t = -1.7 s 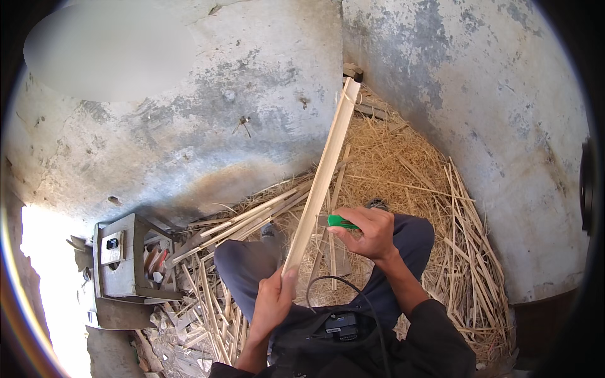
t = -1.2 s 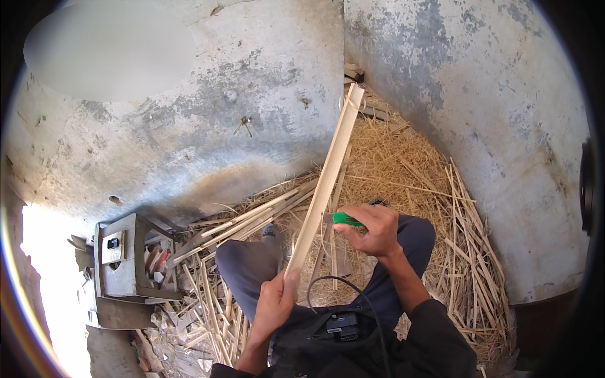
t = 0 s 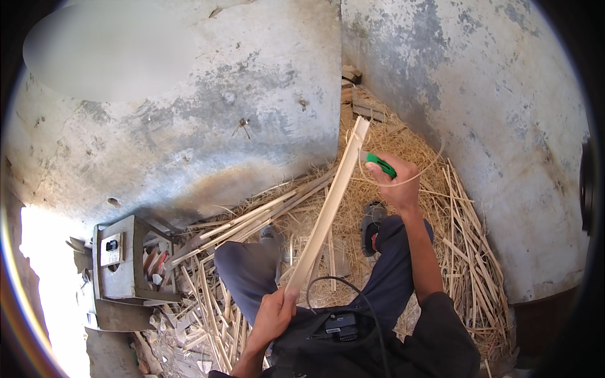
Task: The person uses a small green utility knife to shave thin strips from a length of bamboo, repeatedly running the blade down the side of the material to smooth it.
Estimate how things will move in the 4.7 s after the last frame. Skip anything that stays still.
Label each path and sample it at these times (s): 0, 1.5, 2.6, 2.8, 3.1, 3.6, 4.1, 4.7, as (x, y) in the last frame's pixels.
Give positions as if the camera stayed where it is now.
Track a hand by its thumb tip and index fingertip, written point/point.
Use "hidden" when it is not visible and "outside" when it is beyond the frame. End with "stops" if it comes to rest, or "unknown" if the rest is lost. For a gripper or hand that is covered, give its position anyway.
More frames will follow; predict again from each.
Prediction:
long bamboo strip: (331, 204) (340, 190) (334, 176) (332, 173) (331, 171) (331, 172) (330, 171) (333, 185)
green utility knife: (379, 163) (364, 186) (336, 239) (332, 243) (328, 247) (330, 244) (331, 243) (348, 225)
left hand: (294, 288)/(293, 303) (302, 273)/(301, 276) (304, 267)/(301, 263) (303, 265)/(302, 260) (303, 263)/(302, 260) (302, 264)/(303, 258) (302, 263)/(302, 259) (301, 272)/(300, 266)
right hand: (367, 164)/(374, 156) (340, 197)/(335, 192) (324, 249)/(330, 231) (322, 253)/(325, 230) (319, 259)/(322, 233) (321, 254)/(323, 229) (322, 253)/(325, 228) (335, 234)/(342, 212)

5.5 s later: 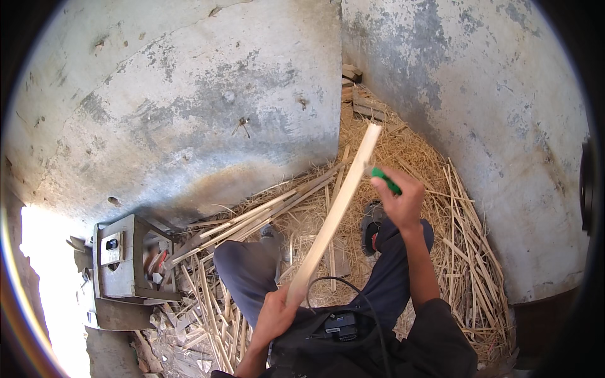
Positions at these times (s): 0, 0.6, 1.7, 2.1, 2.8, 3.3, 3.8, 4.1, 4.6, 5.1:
long bamboo strip: (340, 208) (355, 229) (343, 183) (345, 180) (347, 177) (345, 178) (346, 169) (345, 168) (341, 168) (339, 168)
green utility knife: (385, 180) (413, 147) (344, 226) (343, 227) (340, 233) (342, 230) (337, 237) (335, 243) stops
left hand: (303, 288)/(302, 285) (304, 303)/(301, 299) (308, 265)/(300, 265) (295, 263)/(302, 268) (301, 261)/(310, 273) (301, 264)/(306, 272) (293, 257)/(307, 250) (303, 260)/(306, 243) stops
right hand: (371, 180)/(378, 169) (404, 141)/(409, 140) (334, 234)/(341, 219) (334, 235)/(341, 220) (328, 242)/(338, 227) (330, 239)/(343, 223) (328, 246)/(340, 231) (326, 253)/(337, 236) stops

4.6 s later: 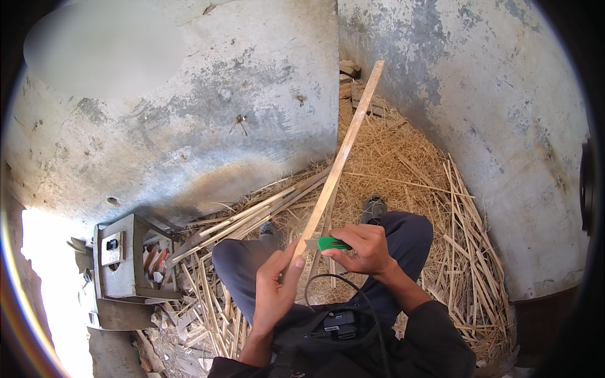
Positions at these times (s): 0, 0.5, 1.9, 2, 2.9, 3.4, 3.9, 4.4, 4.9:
long bamboo strip: (338, 165) (336, 165) (333, 168) (333, 168) (335, 188) (327, 188) (328, 199) (299, 204) (317, 165)
green utility knife: (330, 244) (329, 243) (329, 239) (329, 238) (365, 188) (361, 182) (377, 154) (418, 130) (350, 202)
left hand: (301, 259)/(299, 239) (300, 259)/(299, 241) (296, 262)/(296, 245) (296, 262)/(296, 245) (299, 270)/(299, 260) (295, 268)/(292, 255) (296, 273)/(295, 263) (277, 270)/(274, 260) (282, 255)/(296, 249)
right hand: (320, 254)/(333, 236) (320, 252)/(332, 235) (320, 247)/(332, 232) (320, 247)/(333, 231) (354, 191)/(364, 182) (351, 186)/(361, 177) (367, 155)/(374, 150) (410, 125)/(417, 129) (341, 206)/(347, 197)

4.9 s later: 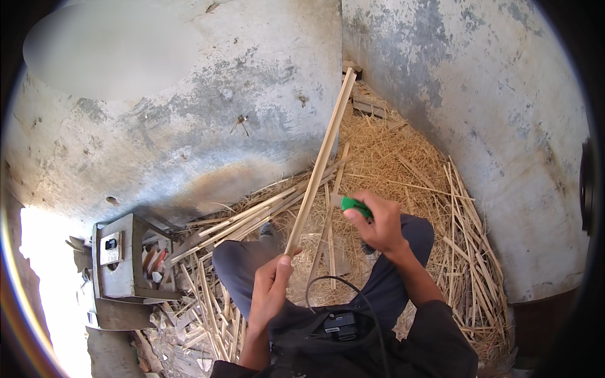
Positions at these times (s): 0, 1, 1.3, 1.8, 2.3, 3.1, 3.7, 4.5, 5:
long bamboo strip: (320, 166) (334, 167) (334, 169) (333, 172) (343, 190) (336, 216) (308, 183) (322, 170) (344, 174)
green utility knife: (354, 205) (333, 227) (336, 224) (337, 223) (371, 183) (421, 132) (361, 193) (360, 195) (341, 231)
left hand: (285, 257)/(298, 251) (292, 261)/(311, 261) (292, 262)/(311, 266) (293, 265)/(309, 271) (299, 274)/(311, 281) (290, 290)/(301, 299) (275, 268)/(297, 279) (285, 268)/(305, 271) (298, 271)/(303, 255)
right hand: (345, 208)/(351, 199) (323, 236)/(335, 220) (325, 234)/(338, 218) (328, 231)/(341, 216) (358, 187)/(367, 177) (410, 126)/(413, 134) (361, 196)/(364, 180) (353, 201)/(357, 195) (330, 244)/(340, 226)

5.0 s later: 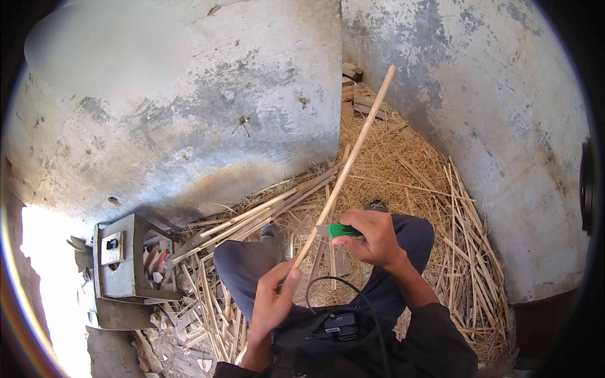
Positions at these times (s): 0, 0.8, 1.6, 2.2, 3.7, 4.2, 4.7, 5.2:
long bamboo strip: (343, 174) (340, 167) (334, 166) (333, 165) (329, 184) (331, 173) (335, 177) (336, 182)
green utility knife: (340, 231) (329, 248) (325, 253) (325, 251) (384, 182) (331, 242) (344, 225) (344, 223)
left hand: (298, 270)/(303, 254) (296, 268)/(297, 249) (299, 266)/(292, 245) (300, 265)/(295, 247) (294, 276)/(294, 263) (295, 268)/(295, 254) (298, 270)/(296, 255) unknown
right hand: (329, 243)/(339, 225) (321, 260)/(333, 239) (317, 265)/(328, 245) (317, 262)/(330, 243) (374, 181)/(381, 175) (320, 253)/(329, 236) (330, 235)/(341, 219) (332, 233)/(345, 216)

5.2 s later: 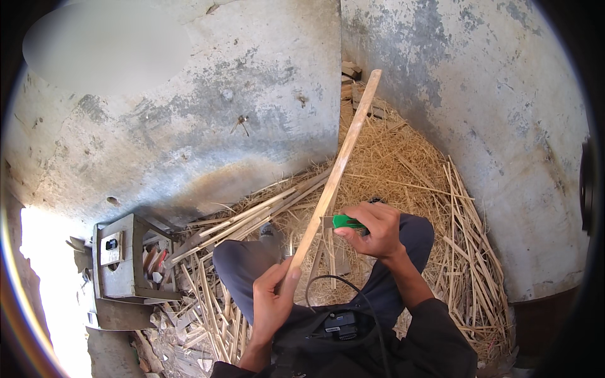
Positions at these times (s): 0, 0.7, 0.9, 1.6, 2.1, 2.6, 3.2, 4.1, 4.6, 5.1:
long bamboo strip: (335, 181) (336, 187) (344, 197) (343, 214) (320, 191) (319, 185) (333, 176) stops
green utility knife: (344, 222) (366, 193) (387, 173) (420, 131) (401, 167) (368, 200) (336, 227) (342, 224) stops
right hand: (332, 232)/(344, 215) (354, 197)/(363, 185) (370, 176)/(378, 171) (409, 126)/(410, 129) (389, 167)/(393, 171) (359, 206)/(361, 200) (329, 237)/(335, 220) (334, 234)/(342, 217) stops

